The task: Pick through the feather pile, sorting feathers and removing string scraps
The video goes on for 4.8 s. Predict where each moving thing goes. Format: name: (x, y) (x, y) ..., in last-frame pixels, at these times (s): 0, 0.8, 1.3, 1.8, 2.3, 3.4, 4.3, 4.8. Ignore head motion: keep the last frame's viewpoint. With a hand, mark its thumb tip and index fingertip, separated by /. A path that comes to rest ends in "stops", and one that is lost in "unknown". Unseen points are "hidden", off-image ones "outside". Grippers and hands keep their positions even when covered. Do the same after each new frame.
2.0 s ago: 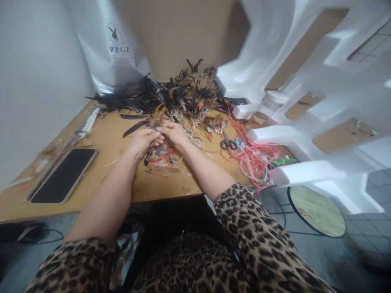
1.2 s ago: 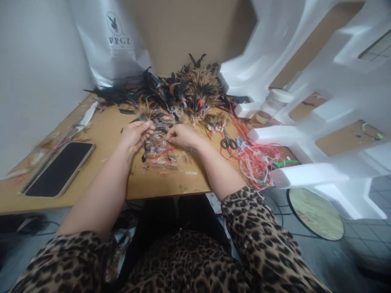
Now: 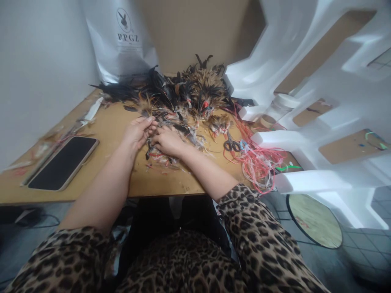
small bunch of brown feathers: (147, 109) (147, 108) (146, 109) (150, 110) (158, 117) (161, 114) (161, 115) (157, 114)
left hand: (153, 119)/(154, 119) (153, 119)/(154, 120) (154, 120)/(155, 120) (156, 122)/(158, 123) (161, 128)/(162, 127) (164, 127)/(165, 129) (164, 128)/(164, 131) (162, 126)/(163, 128)
right hand: (154, 144)/(153, 145) (168, 134)/(165, 132) (168, 132)/(166, 132) (170, 126)/(168, 126) (172, 121)/(168, 119) (164, 121)/(166, 124) (166, 122)/(168, 125) (217, 137)/(217, 133)

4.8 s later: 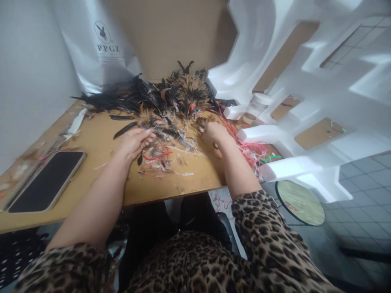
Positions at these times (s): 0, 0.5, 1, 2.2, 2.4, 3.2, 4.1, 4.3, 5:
right hand: (206, 137)/(206, 134) (193, 131)/(193, 134) (153, 126)/(154, 128) (155, 126)/(158, 130) (169, 122)/(170, 124) (188, 142)/(189, 139) (185, 131)/(185, 133) (180, 132)/(181, 132) (167, 124)/(167, 125)

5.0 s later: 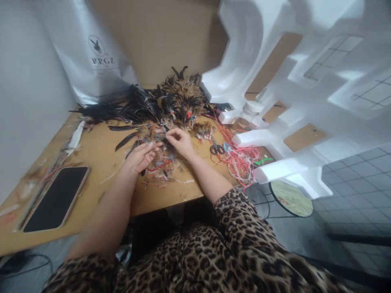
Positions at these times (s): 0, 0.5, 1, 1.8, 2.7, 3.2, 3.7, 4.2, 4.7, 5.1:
small bunch of brown feathers: (150, 135) (144, 133) (151, 135) (153, 136) (151, 134) (148, 133) (137, 130) (130, 129) (127, 129) (125, 129)
left hand: (154, 145)/(154, 144) (150, 142)/(152, 142) (155, 143)/(156, 145) (158, 146)/(159, 147) (157, 145)/(157, 148) (154, 143)/(154, 144) (146, 139)/(146, 140) (139, 138)/(140, 138) (135, 137)/(136, 137) (135, 137)/(136, 138)
right hand: (167, 136)/(167, 137) (161, 142)/(161, 144) (155, 148)/(160, 150) (159, 142)/(161, 144) (176, 134)/(175, 134) (184, 140)/(182, 139) (181, 138)/(179, 138) (153, 141)/(156, 139) (162, 127)/(161, 128) (156, 159)/(150, 140)

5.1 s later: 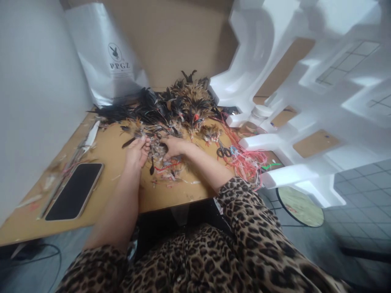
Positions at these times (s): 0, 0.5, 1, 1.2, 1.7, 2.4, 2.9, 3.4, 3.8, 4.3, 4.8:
small bunch of brown feathers: (137, 129) (135, 129) (133, 129) (134, 129) (136, 130) (129, 128) (127, 128) (132, 128) (136, 129) (141, 131) (149, 133)
left hand: (146, 137)/(146, 138) (144, 136)/(145, 138) (141, 135)/(141, 136) (143, 136)/(143, 137) (145, 136)/(145, 137) (136, 134)/(137, 135) (136, 134)/(137, 135) (141, 135)/(141, 136) (145, 137)/(146, 137) (149, 138)/(149, 139) (155, 140)/(156, 141)
right hand: (164, 160)/(159, 141) (162, 135)/(163, 137) (173, 133)/(169, 129) (170, 142)/(168, 144) (174, 132)/(174, 133) (153, 140)/(155, 139) (161, 136)/(163, 138) (174, 137)/(174, 137) (182, 132)/(180, 126) (178, 148)/(179, 145) (171, 138)/(170, 138)

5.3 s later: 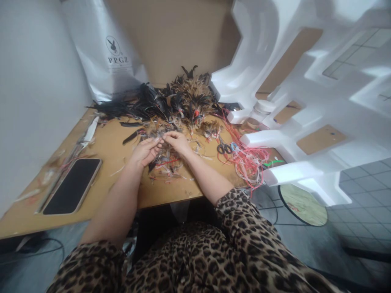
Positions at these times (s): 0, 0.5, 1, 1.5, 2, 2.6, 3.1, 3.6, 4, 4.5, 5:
small bunch of brown feathers: (153, 130) (155, 131) (158, 131) (159, 131) (148, 127) (142, 126) (140, 126) (148, 131) (153, 133) (154, 130) (154, 129)
left hand: (160, 140)/(160, 140) (160, 141)/(160, 141) (163, 142)/(163, 143) (165, 143)/(164, 145) (154, 136)/(156, 138) (147, 133)/(149, 134) (147, 133)/(147, 133) (153, 138)/(154, 138) (158, 142)/(158, 142) stops
right hand: (163, 136)/(163, 136) (162, 138)/(164, 137) (164, 138)/(166, 139) (163, 138)/(168, 140) (165, 136)/(166, 137) (156, 147)/(155, 148) (163, 137)/(163, 138) (169, 136)/(168, 137) (167, 136)/(164, 136) (160, 136)/(162, 138) (161, 136)/(162, 137)

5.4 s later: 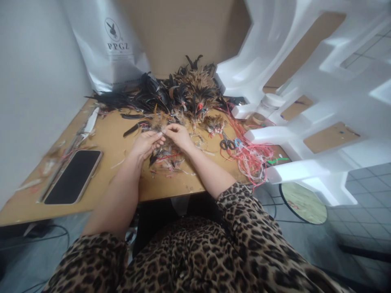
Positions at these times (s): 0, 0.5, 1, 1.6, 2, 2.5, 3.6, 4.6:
small bunch of brown feathers: (158, 123) (144, 119) (143, 118) (148, 120) (153, 123) (147, 120) (159, 124) (161, 123)
left hand: (162, 134)/(162, 137) (151, 127)/(152, 129) (150, 126)/(151, 128) (156, 130)/(156, 132) (159, 132)/(159, 135) (155, 128)/(155, 130) (166, 136)/(165, 139) (166, 137)/(167, 140)
right hand: (163, 130)/(164, 131) (170, 137)/(170, 138) (167, 136)/(166, 137) (171, 134)/(169, 133) (171, 134)/(170, 133) (165, 129)/(168, 132) (164, 131)/(167, 133) (162, 132)/(166, 135)

